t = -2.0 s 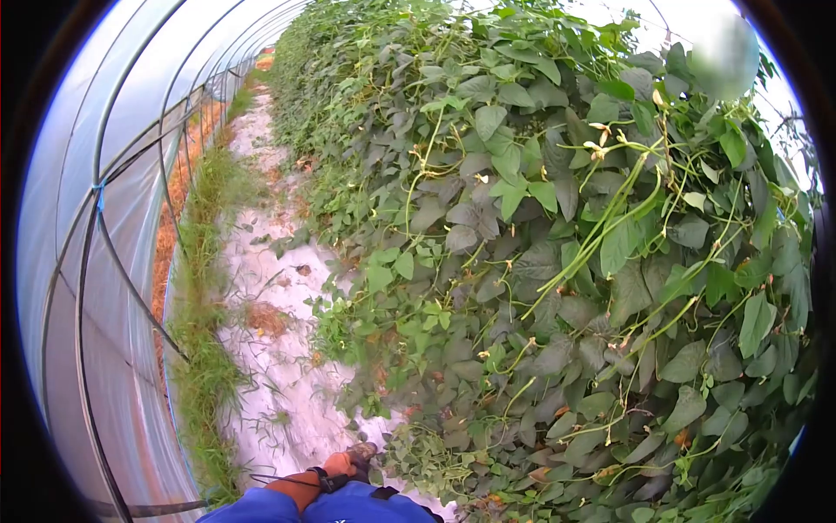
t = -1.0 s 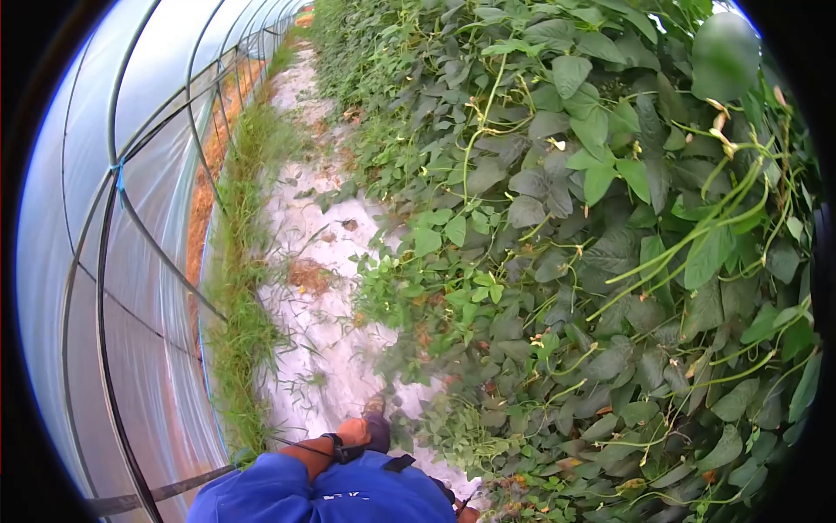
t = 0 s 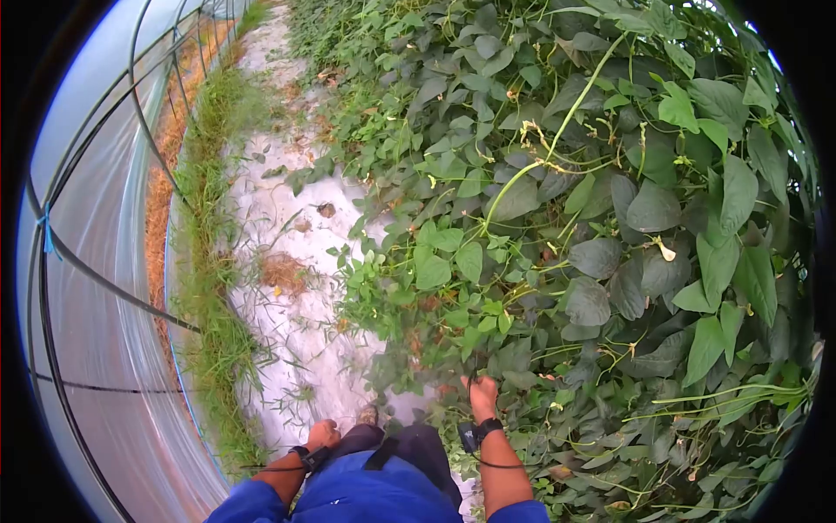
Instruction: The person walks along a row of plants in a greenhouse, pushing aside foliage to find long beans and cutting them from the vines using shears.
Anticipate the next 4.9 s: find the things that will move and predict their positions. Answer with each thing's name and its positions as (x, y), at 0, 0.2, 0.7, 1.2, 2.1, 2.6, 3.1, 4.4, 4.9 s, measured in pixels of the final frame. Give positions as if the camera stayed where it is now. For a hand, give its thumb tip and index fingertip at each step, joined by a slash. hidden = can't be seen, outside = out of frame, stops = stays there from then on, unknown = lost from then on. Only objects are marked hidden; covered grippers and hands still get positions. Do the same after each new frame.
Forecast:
black shears: (470, 383) (481, 338) (492, 303) (479, 332) (408, 352) hidden hidden (469, 267) hidden
left hand: (335, 433)/(335, 428) (330, 437)/(328, 433) (342, 448)/(336, 444) (336, 425)/(331, 423) (273, 352)/(272, 351) unknown
right hand: (464, 378)/(474, 386) (476, 333)/(487, 342) (487, 301)/(497, 310) (472, 330)/(478, 332) (396, 345)/(405, 352) unknown

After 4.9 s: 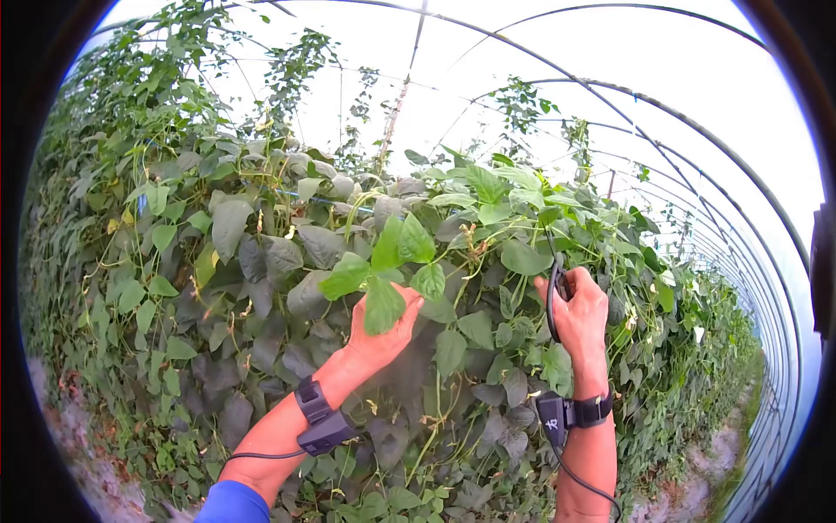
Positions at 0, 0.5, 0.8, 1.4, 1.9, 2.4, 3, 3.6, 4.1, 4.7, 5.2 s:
black shears: (555, 285) (533, 255) (544, 335) (588, 303) (583, 438) (526, 468) (459, 496) (513, 486) (564, 396) (551, 375) (549, 389)
bean vine shoot with light green leaves: (389, 268) (390, 295) (371, 326) (354, 377) (322, 390) (328, 378) (334, 403) (325, 399) stops
leafy bean vine with pods and flower: (509, 203) (512, 198) (499, 240) (479, 287) (531, 330) (514, 345) (485, 368) (483, 370) (475, 366) stops
left hand: (416, 302)/(415, 302) (413, 317)/(407, 320) (395, 346)/(390, 349) (371, 400)/(368, 402) (334, 388)/(332, 384) (355, 457)/(359, 442) (456, 470)/(454, 458) (443, 461)/(442, 461) (438, 462)/(437, 460) stops
right hand: (542, 285)/(567, 287) (527, 262)/(550, 274) (531, 318)/(537, 345) (591, 281)/(585, 287) (582, 425)/(577, 438) (515, 457)/(520, 467) (435, 489)/(444, 480) (498, 480)/(504, 478) (567, 401)/(580, 391) (552, 377)/(565, 375) (553, 400)/(565, 392)

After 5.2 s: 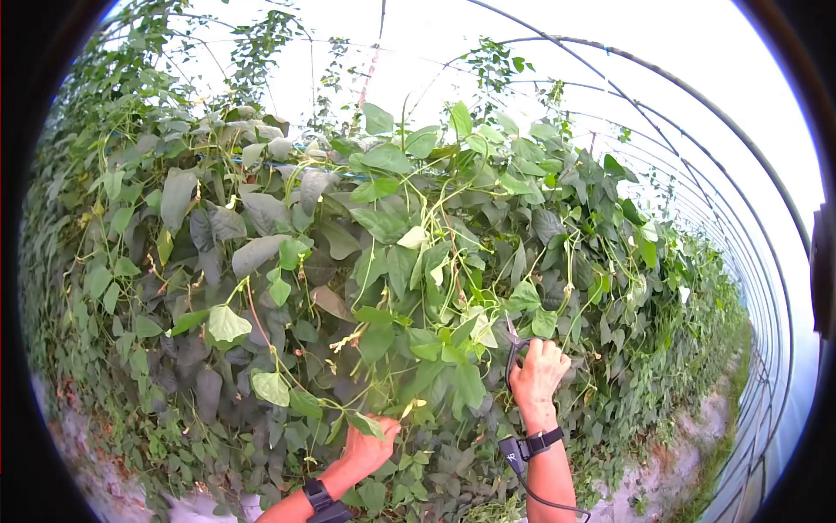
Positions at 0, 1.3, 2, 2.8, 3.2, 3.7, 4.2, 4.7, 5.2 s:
black shears: (513, 346) (420, 476) (389, 475) (381, 471) (381, 476) (376, 474) (366, 420) (374, 460) (395, 509)
bean vine shoot with light green leaves: (277, 363) (262, 372) (263, 377) (268, 378) (266, 375) (269, 370) (283, 360) stops
leafy bean vine with pods and flower: (434, 320) (404, 344) (400, 349) (400, 353) (400, 348) (471, 270) stops
left hand: (397, 428)/(394, 429) (346, 477)/(354, 472) (336, 487)/(344, 481) (337, 478)/(344, 470) (334, 477)/(337, 471) (323, 494)/(327, 484) (335, 509)/(343, 493) outside outside/(358, 520)
right hand: (519, 359)/(532, 350) (408, 475)/(421, 476) (377, 479)/(390, 476) (369, 473)/(381, 474) (366, 477)/(383, 479) (365, 477)/(380, 480) (352, 422)/(364, 422) (356, 458)/(374, 464) (382, 506)/(395, 516)

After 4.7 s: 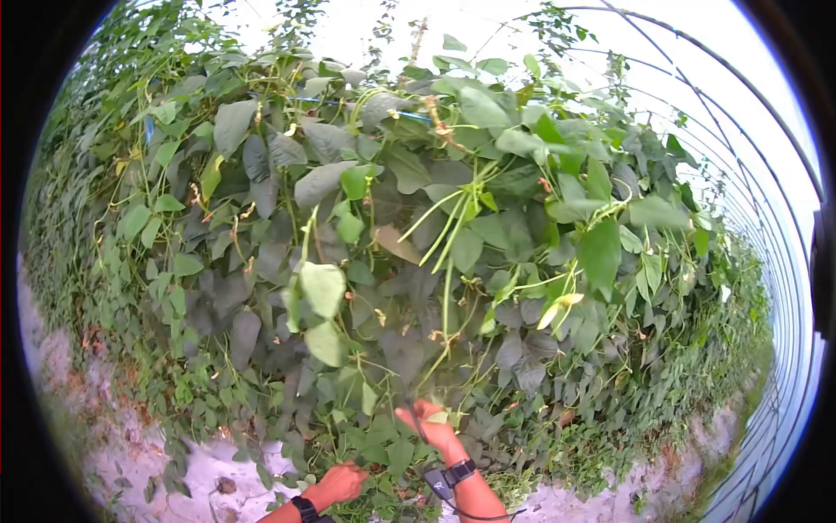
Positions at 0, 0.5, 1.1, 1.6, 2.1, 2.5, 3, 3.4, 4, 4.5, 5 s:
black shears: (415, 416) (423, 469) (417, 488) (404, 497) (387, 502) (370, 506) (364, 515) (375, 504) (387, 510) (304, 461) (211, 408)
thin bean vine tendril: hidden hidden hidden hidden (149, 240) (149, 240) (149, 240) (149, 240) (175, 248) (177, 256) (212, 237)
left hand: (358, 486)/(361, 479) (379, 488)/(385, 477) (369, 506)/(367, 503) (360, 520)/(358, 517) unknown
right hand: (397, 413)/(414, 420) (411, 464)/(422, 476) (405, 479)/(413, 493) (393, 503)/(407, 511) unknown

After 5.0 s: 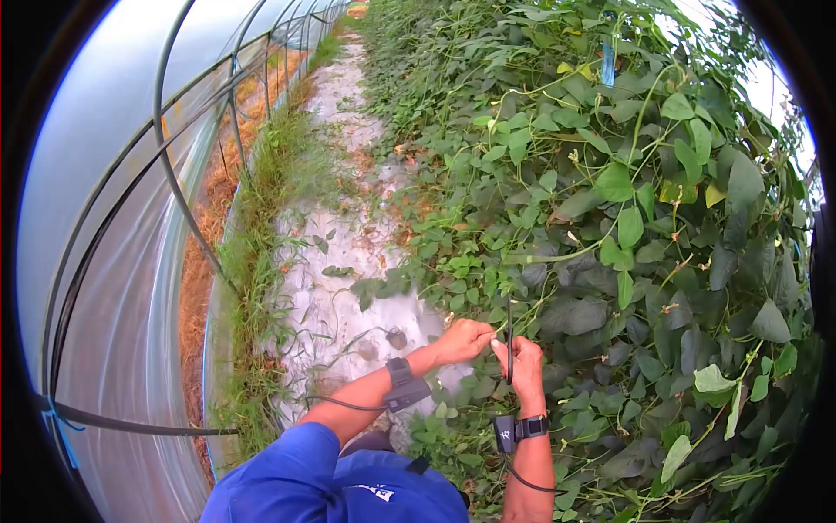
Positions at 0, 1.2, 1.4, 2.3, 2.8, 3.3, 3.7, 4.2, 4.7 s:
black shears: (509, 340) (464, 372) (465, 360) (468, 400) (433, 353) (443, 301) (461, 233) (421, 247) (409, 229)
trailing bean vine with green leaves: hidden hidden hidden (450, 210) (453, 213) (451, 207) (444, 200) (425, 186) (422, 188)
left hand: (493, 337)/(487, 341) (417, 349)/(420, 344) (415, 334)/(418, 329) (435, 237)/(436, 228) (442, 229)/(446, 220) (429, 226)/(434, 229) (410, 224)/(411, 228) (390, 215)/(391, 217) (377, 222)/(376, 224)
right hand: (495, 346)/(506, 355) (452, 367)/(457, 377) (453, 358)/(460, 367) (464, 393)/(462, 402) (429, 349)/(423, 357) (433, 298)/(435, 305) (455, 227)/(460, 228) (414, 242)/(417, 253) (404, 222)/(405, 237)

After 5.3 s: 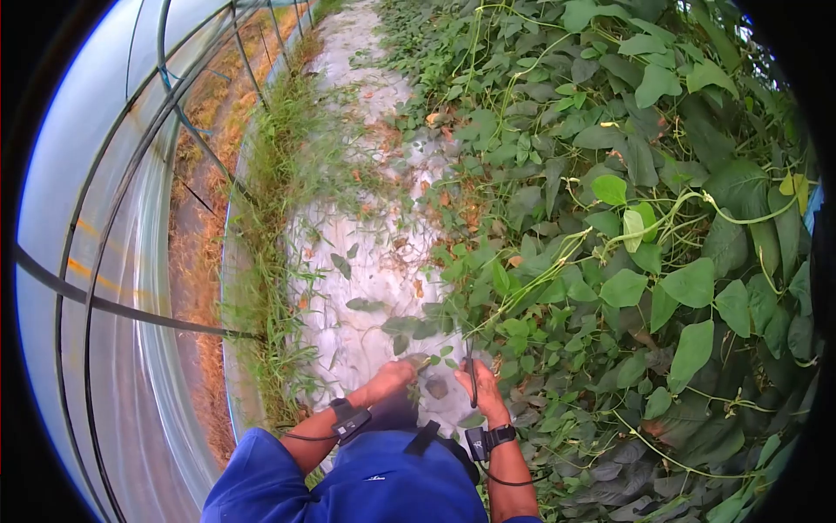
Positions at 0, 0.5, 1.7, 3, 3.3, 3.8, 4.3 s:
black shears: (472, 371) (462, 357) (464, 438) (535, 326) (488, 356) (462, 383) (448, 374)
trailing bean vine with green leaves: (503, 294) (503, 294) (518, 239) (496, 240) (501, 258) (504, 254) (498, 276)
left hand: (410, 372)/(411, 381) (397, 374)/(396, 378) (536, 252)/(542, 239) (459, 255)/(463, 253) (455, 275)/(459, 273) (420, 274)/(420, 276) (410, 302)/(414, 301)
right hand: (458, 374)/(463, 368) (452, 355)/(462, 365) (455, 432)/(454, 440) (528, 316)/(527, 325) (482, 353)/(483, 365) (452, 386)/(455, 396) (437, 380)/(444, 387)

